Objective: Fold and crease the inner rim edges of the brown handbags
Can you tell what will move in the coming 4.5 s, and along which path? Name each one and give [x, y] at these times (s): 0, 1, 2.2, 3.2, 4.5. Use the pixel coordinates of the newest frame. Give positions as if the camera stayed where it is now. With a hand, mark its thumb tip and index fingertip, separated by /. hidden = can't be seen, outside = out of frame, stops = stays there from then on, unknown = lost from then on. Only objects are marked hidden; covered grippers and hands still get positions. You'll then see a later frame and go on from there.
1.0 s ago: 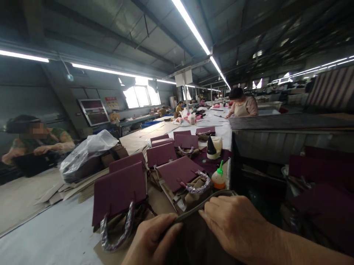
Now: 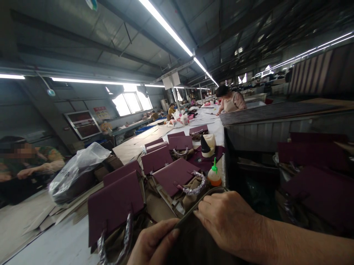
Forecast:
brown handbag with plastic-wrapped handles: [196, 244] [202, 248] [208, 240] [210, 232] [216, 241]
left hand: [182, 233]/[189, 228] [195, 223]/[196, 233] [192, 218]/[186, 234] [203, 224]/[208, 217] [211, 213]/[216, 221]
right hand: [200, 211]/[205, 219] [198, 214]/[202, 220] [204, 198]/[211, 204] [203, 199]/[206, 199] [216, 192]/[220, 197]

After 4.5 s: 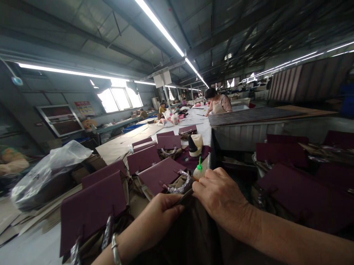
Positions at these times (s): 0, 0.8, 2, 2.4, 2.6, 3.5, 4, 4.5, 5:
brown handbag with plastic-wrapped handles: [191, 237] [199, 226] [198, 226] [199, 230] [198, 233] [197, 262] outside [198, 256] [191, 227]
left hand: [189, 210]/[193, 218] [195, 196]/[195, 208] [187, 197]/[200, 200] [189, 196]/[201, 198] [188, 197]/[201, 199] [182, 201]/[195, 198] [182, 198]/[191, 197] [183, 199]/[194, 197] [184, 199]/[194, 202]
right hand: [196, 190]/[199, 195] [201, 188]/[202, 189] [212, 200]/[217, 210] [222, 220]/[208, 197] [225, 219]/[216, 210] [191, 198]/[189, 196] [190, 194]/[191, 197] [189, 191]/[191, 196] [189, 189]/[195, 197]

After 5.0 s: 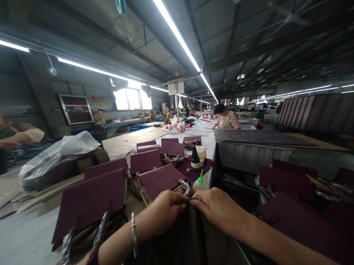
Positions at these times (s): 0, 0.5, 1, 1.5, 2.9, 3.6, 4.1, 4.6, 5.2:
brown handbag with plastic-wrapped handles: [188, 239] [185, 254] [187, 262] [189, 251] [196, 231] [179, 235] [173, 235] [169, 237] [165, 240]
left hand: [186, 209]/[194, 214] [182, 213]/[196, 200] [177, 233]/[178, 238] [175, 214]/[178, 225] [178, 205]/[186, 209] [178, 208]/[184, 215] [174, 208]/[182, 212] [161, 218]/[174, 210] [161, 215]/[173, 218]
right hand: [191, 200]/[195, 209] [195, 226]/[189, 215] [206, 231]/[209, 239] [206, 233]/[203, 226] [219, 215]/[221, 224] [191, 216]/[192, 219] [178, 209]/[181, 212] [173, 207]/[175, 208] [169, 207]/[173, 213]

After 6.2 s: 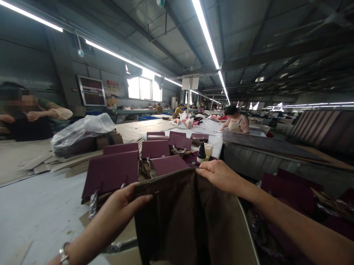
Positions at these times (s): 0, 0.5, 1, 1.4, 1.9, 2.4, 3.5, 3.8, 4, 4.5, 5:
brown handbag with plastic-wrapped handles: [191, 221] [158, 218] [159, 241] [164, 256] [176, 250] [184, 244] [186, 241] [183, 233] [174, 254] [167, 240] [162, 228]
left hand: [153, 195]/[155, 189] [154, 165]/[148, 165] [176, 181]/[173, 174] [186, 190]/[185, 183] [190, 199]/[187, 195] [190, 204]/[186, 197] [192, 201]/[187, 200] [187, 192]/[190, 181] [141, 202]/[136, 182] [144, 202]/[139, 203] [143, 189]/[140, 192]
right hand: [196, 169]/[203, 179] [186, 182]/[182, 192] [191, 211]/[182, 214] [202, 235]/[197, 230] [207, 235]/[204, 239] [210, 232]/[207, 237] [193, 200]/[192, 201] [193, 196]/[195, 202] [192, 194]/[194, 200] [196, 198]/[185, 199] [182, 202]/[179, 203]

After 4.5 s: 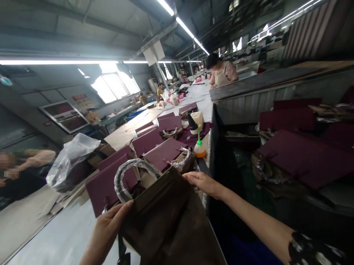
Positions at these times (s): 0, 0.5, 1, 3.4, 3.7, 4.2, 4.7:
brown handbag with plastic-wrapped handles: [169, 225] [166, 213] [165, 204] [137, 260] outside outside outside
left hand: [133, 204]/[135, 205] [134, 191]/[135, 193] [140, 180]/[139, 183] [140, 243]/[121, 206] [148, 242]/[125, 203] outside/[96, 257] outside
right hand: [185, 176]/[179, 180] [180, 182]/[178, 183] [189, 190]/[185, 187] [127, 251]/[117, 240] [127, 238]/[131, 235] [92, 225]/[124, 209] [142, 239]/[146, 237]

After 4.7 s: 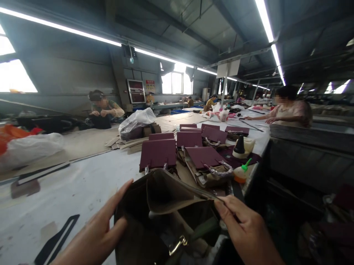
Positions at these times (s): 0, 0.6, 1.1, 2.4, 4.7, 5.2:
brown handbag with plastic-wrapped handles: [174, 225] [193, 208] [186, 196] [194, 189] [185, 182] [186, 182]
left hand: [129, 209]/[132, 179] [190, 202]/[193, 200] [189, 181]/[185, 191] [196, 174]/[194, 180] [195, 163]/[191, 164] [194, 163]/[190, 165]
right hand: [217, 202]/[212, 203] [216, 202]/[211, 206] [204, 194]/[199, 183] [209, 183]/[204, 175] unknown

